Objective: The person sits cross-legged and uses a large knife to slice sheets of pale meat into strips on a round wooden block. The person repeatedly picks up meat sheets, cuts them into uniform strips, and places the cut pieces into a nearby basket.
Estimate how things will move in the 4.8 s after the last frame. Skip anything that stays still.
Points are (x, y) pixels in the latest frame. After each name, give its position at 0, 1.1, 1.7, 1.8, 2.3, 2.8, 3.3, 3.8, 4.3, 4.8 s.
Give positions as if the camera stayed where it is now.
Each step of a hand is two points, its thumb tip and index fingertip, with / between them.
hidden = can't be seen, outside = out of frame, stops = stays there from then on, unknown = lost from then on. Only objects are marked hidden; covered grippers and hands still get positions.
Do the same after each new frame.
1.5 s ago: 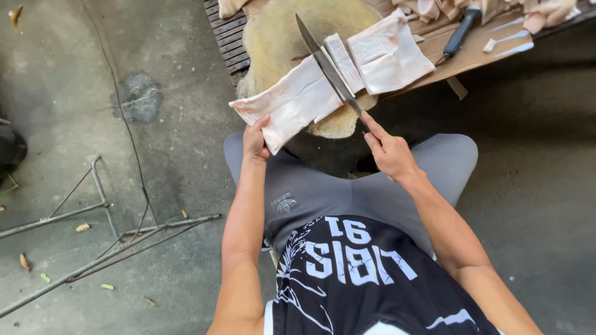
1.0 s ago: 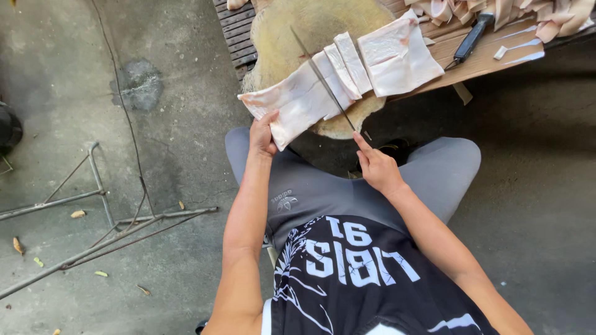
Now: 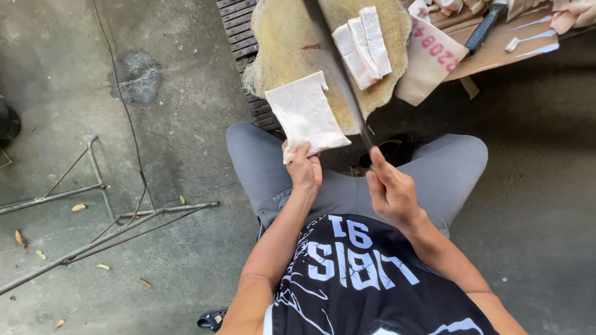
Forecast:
large machete knife: (342, 74) (342, 74) (348, 77) (356, 53) (340, 80) (351, 66) (349, 71) (313, 92) (344, 82) (462, 68)
pale folded meat sheet: (305, 114) (315, 100) (314, 102) (316, 95) (318, 97) (323, 90) (319, 94) (325, 90) (356, 72) (376, 58)
left hand: (308, 143)/(294, 133) (289, 95)/(286, 90) (290, 96)/(289, 92) (292, 90)/(291, 86) (298, 90)/(298, 87) (297, 84)/(299, 80) (286, 88)/(285, 78) (287, 104)/(284, 97) (334, 91)/(329, 92) (324, 86)/(403, 76)
right hand: (369, 173)/(377, 149) (368, 149)/(369, 122) (375, 145)/(376, 120) (383, 146)/(388, 118) (364, 149)/(363, 126) (376, 162)/(380, 143) (379, 163)/(387, 134) (347, 156)/(344, 133) (364, 146)/(381, 115) (437, 141)/(432, 118)

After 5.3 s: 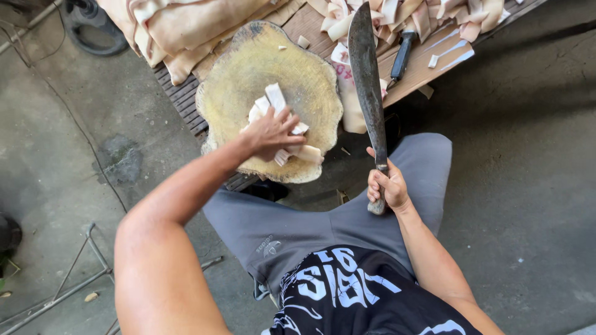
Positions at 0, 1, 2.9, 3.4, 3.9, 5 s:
large machete knife: (371, 100) (423, 76) outside outside outside outside
pale folded meat sheet: (277, 126) (279, 105) outside hidden hidden hidden
left hand: (273, 153)/(304, 139) (284, 99)/(268, 73) outside outside outside unknown
right hand: (376, 174)/(370, 150) (414, 150)/(399, 128) (394, 39)/(386, 21) (407, 34)/(399, 15) (418, 35)/(412, 13) (403, 30)/(397, 7)

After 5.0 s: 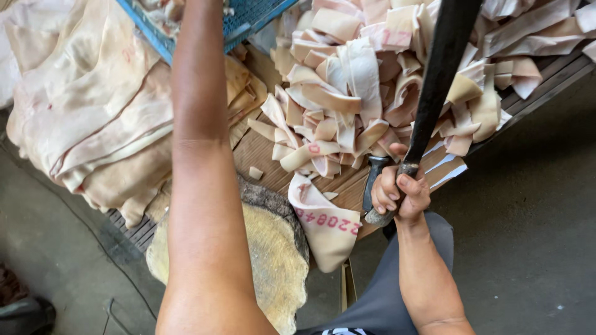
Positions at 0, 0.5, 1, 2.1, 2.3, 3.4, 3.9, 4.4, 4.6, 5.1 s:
large machete knife: (437, 84) (438, 128) (484, 235) (262, 260) (263, 281) (266, 279) outside (269, 267) outside (240, 270)
meat sheet with red number stamp: (325, 223) (325, 223) (355, 209) (261, 262) (265, 254) (255, 266) (264, 254) (261, 265) (258, 269) (245, 260)
right hand: (404, 179)/(394, 144) (422, 188)/(410, 146) (445, 307)/(437, 261) (325, 308)/(311, 291) (330, 331)/(317, 311) outside/(331, 332) outside (332, 315)/(322, 291) outside (317, 312)/(303, 298)

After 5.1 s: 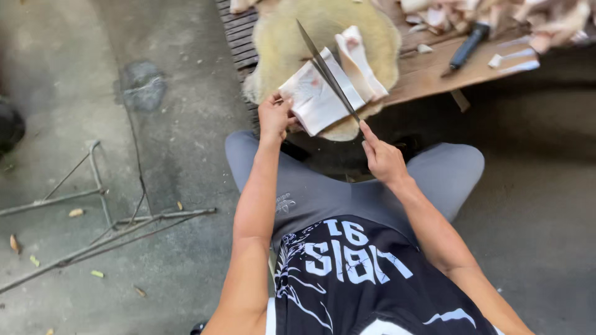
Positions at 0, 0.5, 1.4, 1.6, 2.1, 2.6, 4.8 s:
large machete knife: (332, 79) (351, 78) (327, 96) (329, 98) (465, 99) (457, 100) (403, 101)
meat sheet with red number stamp: (321, 93) (341, 95) (353, 89) (353, 89) (371, 90) (361, 85) hidden
left hand: (298, 103)/(297, 98) (309, 99)/(306, 96) (295, 112)/(294, 110) (311, 109)/(300, 97) (318, 129)/(376, 90) (365, 104)/(390, 86) outside
right hand: (369, 151)/(368, 128) (379, 166)/(383, 148) (355, 165)/(352, 143) (357, 164)/(357, 140) (451, 176)/(464, 150) (450, 166)/(459, 144) (397, 148)/(402, 135)

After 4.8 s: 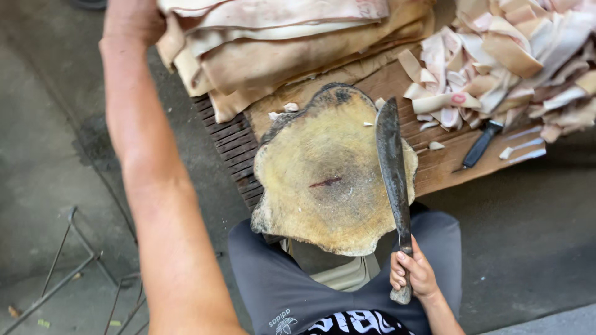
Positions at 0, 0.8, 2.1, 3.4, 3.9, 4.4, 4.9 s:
large machete knife: (396, 186) (448, 213) (362, 240) (358, 250) (357, 251) (415, 315) (404, 273)
long pale meat sheet: (270, 9) (451, 249) (331, 213) (316, 236) (308, 230) (309, 235) (314, 230)
left hand: (158, 12)/(158, 10) (549, 186)/(517, 194) (266, 252)/(270, 241) (269, 254)/(273, 241) (265, 252)/(267, 239) (272, 249)/(275, 235) (283, 242)/(286, 228)
right hand: (400, 254)/(400, 227) (457, 274)/(442, 239) (409, 290)/(409, 275) (392, 310)/(392, 290) (393, 302)/(394, 296) outside outside

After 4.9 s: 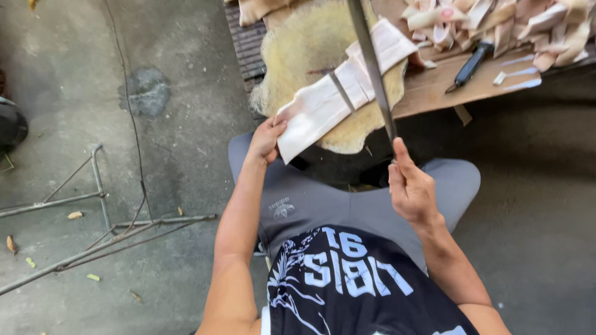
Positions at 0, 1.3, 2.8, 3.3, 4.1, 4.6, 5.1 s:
large machete knife: (374, 73) (362, 80) (320, 103) (356, 91) (329, 104) (333, 120) (367, 108)
long pale meat sheet: (313, 115) (310, 109) (309, 104) (309, 104) (318, 106) (312, 114) (357, 89)
left hand: (286, 124)/(290, 116) (297, 112)/(296, 104) (300, 121)/(302, 125) (300, 128)/(302, 128) (313, 99)/(303, 91) (312, 103)/(304, 103) (347, 100)/(356, 76)
right hand: (393, 169)/(400, 143) (377, 155)/(383, 131) (352, 168)/(350, 143) (366, 178)/(380, 166) (354, 170)/(355, 147) (366, 185)/(365, 160) (381, 172)/(387, 148)

